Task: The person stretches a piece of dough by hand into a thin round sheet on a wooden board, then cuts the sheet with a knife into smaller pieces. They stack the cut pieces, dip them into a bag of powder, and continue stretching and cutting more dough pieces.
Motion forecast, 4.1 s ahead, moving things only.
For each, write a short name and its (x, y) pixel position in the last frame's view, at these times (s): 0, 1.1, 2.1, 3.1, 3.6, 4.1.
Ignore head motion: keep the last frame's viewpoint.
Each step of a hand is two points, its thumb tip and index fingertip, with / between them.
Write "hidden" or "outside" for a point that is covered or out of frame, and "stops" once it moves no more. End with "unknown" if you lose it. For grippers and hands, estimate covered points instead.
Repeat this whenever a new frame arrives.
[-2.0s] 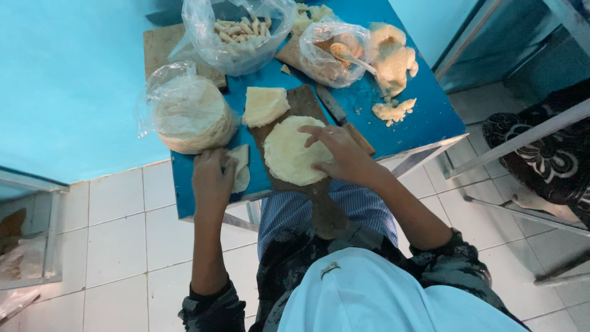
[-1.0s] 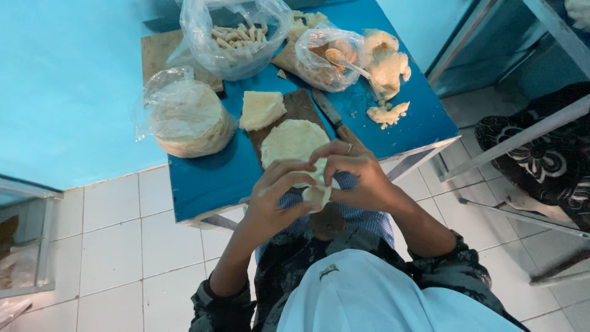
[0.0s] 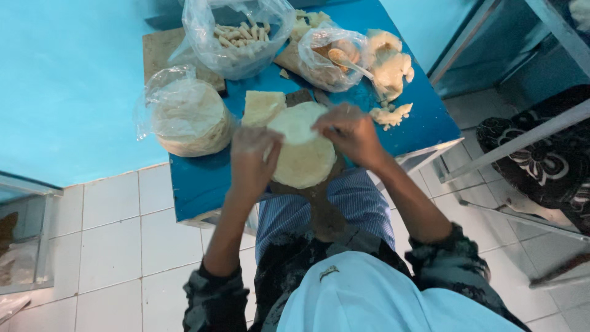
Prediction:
wooden-handled knife: (323, 98) (347, 124) (316, 162) (315, 161) (311, 162) (317, 166)
left hand: (278, 142)/(279, 139) (314, 176)/(305, 147) (302, 165)/(282, 135) (305, 168)/(280, 134) (304, 167)/(280, 134) (299, 163)/(280, 132)
right hand: (321, 132)/(316, 129) (355, 145)/(353, 121) (328, 188)/(322, 161) (320, 184)/(315, 158) stops

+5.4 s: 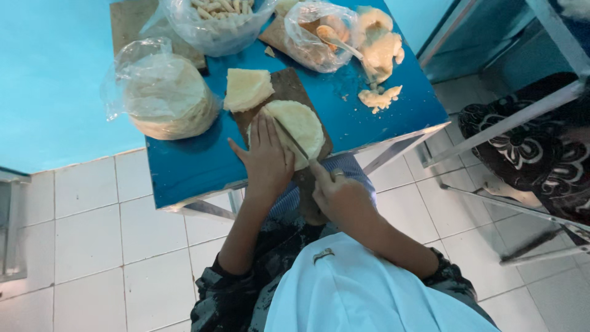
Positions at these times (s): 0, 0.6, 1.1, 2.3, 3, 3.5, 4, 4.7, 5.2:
wooden-handled knife: (308, 159) (315, 169) (318, 170) (325, 173) (333, 184) (343, 193) (371, 205) (336, 112) (340, 114)
left hand: (288, 150)/(266, 119) (287, 148)/(266, 117) (292, 150)/(266, 118) (294, 147)/(266, 117) (298, 151)/(291, 114) (300, 152)/(293, 114) (295, 149)/(288, 112) (274, 133)/(253, 111) (273, 127)/(257, 114)
right hand: (320, 190)/(315, 162) (326, 197)/(321, 170) (331, 202)/(326, 174) (339, 199)/(332, 171) (344, 210)/(337, 181) (357, 224)/(349, 194) (391, 235)/(380, 203) (335, 132)/(337, 104) (282, 121)/(275, 100)

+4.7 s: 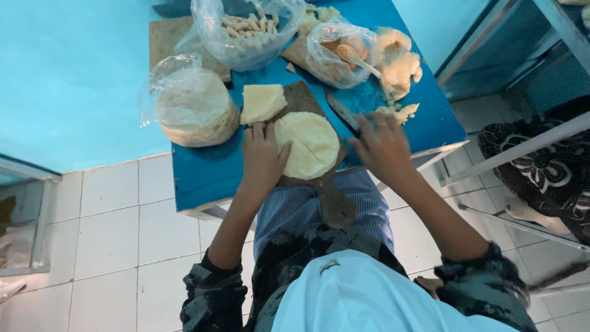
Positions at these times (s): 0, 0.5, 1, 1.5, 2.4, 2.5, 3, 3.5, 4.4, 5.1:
stack of pale dough sheets: (303, 145) (307, 149) (314, 149) (306, 153) (272, 142) (272, 142) (313, 151) (300, 155) (305, 156) (308, 151)
half-round dough stack: hidden hidden hidden (376, 118) (408, 109) (411, 109) (410, 129) (383, 139) hidden hidden
left hand: (290, 145)/(272, 123) (290, 139)/(275, 125) (300, 146)/(300, 132) (293, 142)/(295, 131) (249, 131)/(245, 121) (246, 130)/(242, 120) (292, 132)/(290, 126) (283, 144)/(268, 127) (284, 152)/(273, 137) (294, 164)/(284, 143)
right hand: (351, 146)/(354, 119) (299, 133)/(294, 113) (328, 137)/(318, 118) (383, 109)/(377, 92) (430, 90)/(432, 81) (434, 91)/(437, 79) (417, 119)/(421, 106) (380, 132)/(378, 110) (326, 147)/(328, 115) (350, 139)/(359, 109)

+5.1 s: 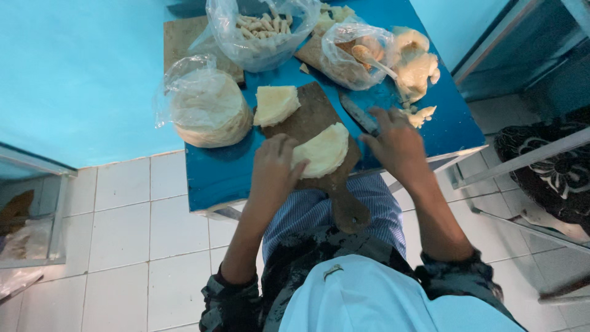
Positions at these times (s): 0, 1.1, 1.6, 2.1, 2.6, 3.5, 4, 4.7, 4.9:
wooden-handled knife: (372, 128) (345, 180) (333, 167) (341, 172) (342, 178) (338, 177) (340, 179) (375, 214) (407, 173)
left hand: (305, 165)/(295, 144) (337, 187)/(317, 158) (333, 183)/(319, 160) (331, 183)/(319, 166) (330, 184)/(319, 171) (328, 182)/(318, 162) (322, 177)/(314, 163) stops
right hand: (362, 141)/(372, 110) (360, 209)/(352, 176) (345, 198)/(340, 164) (355, 203)/(346, 168) (354, 211)/(347, 176) (349, 208)/(342, 174) (353, 212)/(346, 180) (400, 250)/(384, 214) (413, 199)/(416, 165)

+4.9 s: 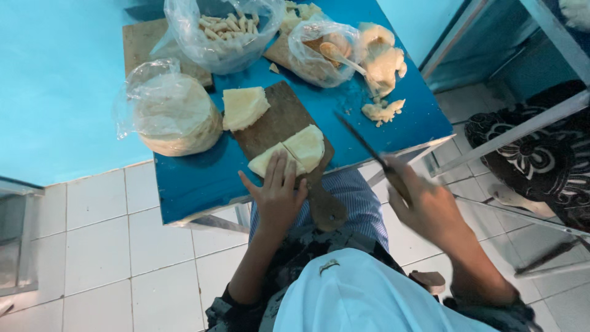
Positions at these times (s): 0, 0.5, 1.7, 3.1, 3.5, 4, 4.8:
wooden-handled knife: (383, 166) (332, 107) (328, 101) stops
stack of pale dough sheets: (291, 152) (291, 152) (302, 154) (302, 159) (302, 160) (308, 153) (282, 143)
stack of dough wedges: (244, 107) (244, 107) (244, 107) (242, 107) (246, 94) (245, 80) (245, 80)
left hand: (302, 180)/(293, 163) (287, 177)/(279, 162) (241, 153)/(239, 136) (250, 107)/(231, 100) (253, 84)/(240, 70) (288, 157)/(258, 126) (276, 156)/(272, 136)
right hand: (392, 191)/(392, 158) (335, 136)/(338, 112) (302, 162)/(293, 139) (303, 163)/(294, 141) (303, 165)/(294, 140) (307, 158)/(304, 137) (282, 146)/(274, 117)

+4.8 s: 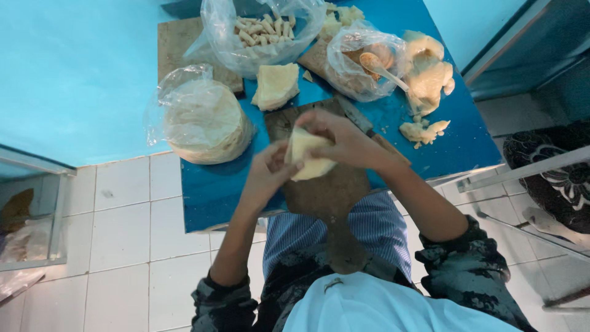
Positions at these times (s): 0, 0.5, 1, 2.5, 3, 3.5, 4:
stack of pale dough sheets: (309, 154) (283, 126) stops
thin dough wedge: hidden hidden hidden (342, 166) (330, 151) (323, 140) (321, 144)
left hand: (300, 164)/(298, 142) (282, 128)/(270, 111) (285, 149)/(281, 135) (331, 176)/(333, 151) (330, 150)/(336, 145) (320, 150)/(313, 134) (312, 191)/(315, 179)
right hand: (308, 155)/(301, 124) (296, 142)/(294, 132) (295, 137)/(294, 131) (361, 160)/(355, 150) (345, 145)/(340, 135) (340, 147)/(333, 141) (348, 157)/(339, 147)

